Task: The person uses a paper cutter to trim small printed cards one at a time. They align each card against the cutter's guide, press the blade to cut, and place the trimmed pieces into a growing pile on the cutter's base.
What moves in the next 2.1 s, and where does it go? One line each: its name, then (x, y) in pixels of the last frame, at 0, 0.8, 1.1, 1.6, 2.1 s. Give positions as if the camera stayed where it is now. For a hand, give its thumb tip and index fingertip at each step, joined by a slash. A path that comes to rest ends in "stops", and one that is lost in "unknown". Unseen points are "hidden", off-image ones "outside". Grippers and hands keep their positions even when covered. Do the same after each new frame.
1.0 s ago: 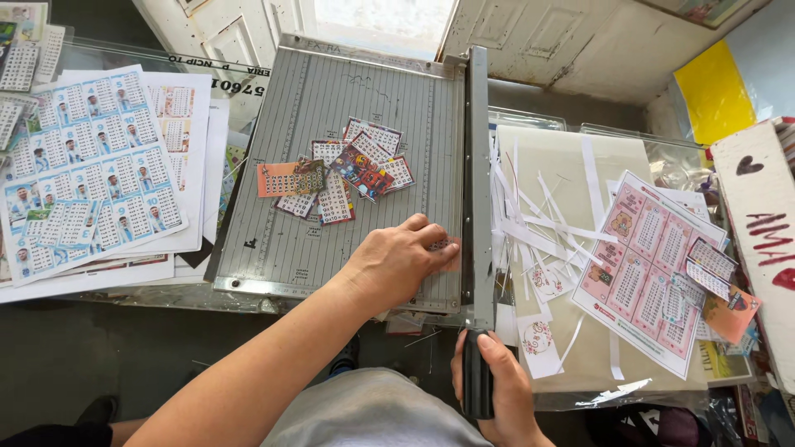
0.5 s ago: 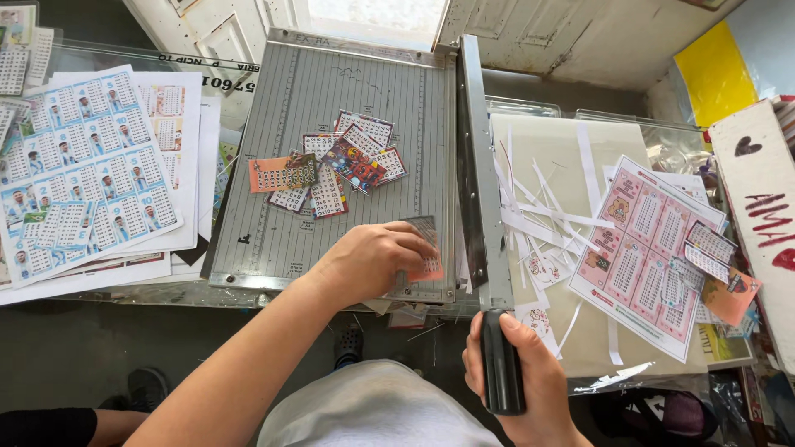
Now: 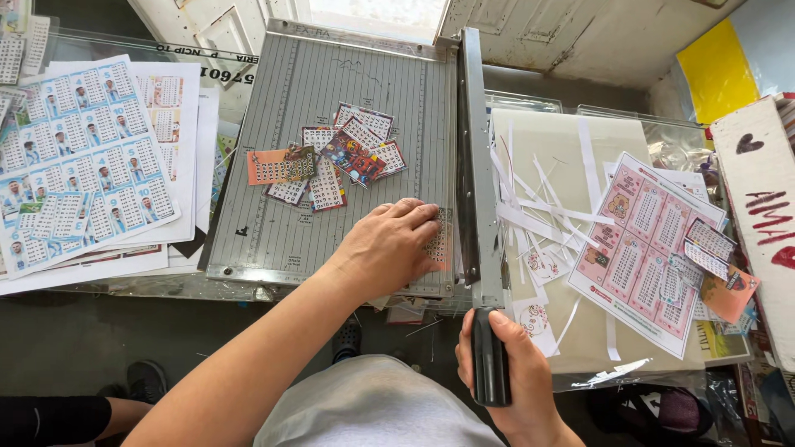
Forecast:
right hand: (492, 314)/(462, 329) (492, 315)/(458, 330) (490, 316)/(457, 329) (487, 319)/(458, 333) (477, 322)/(451, 331)

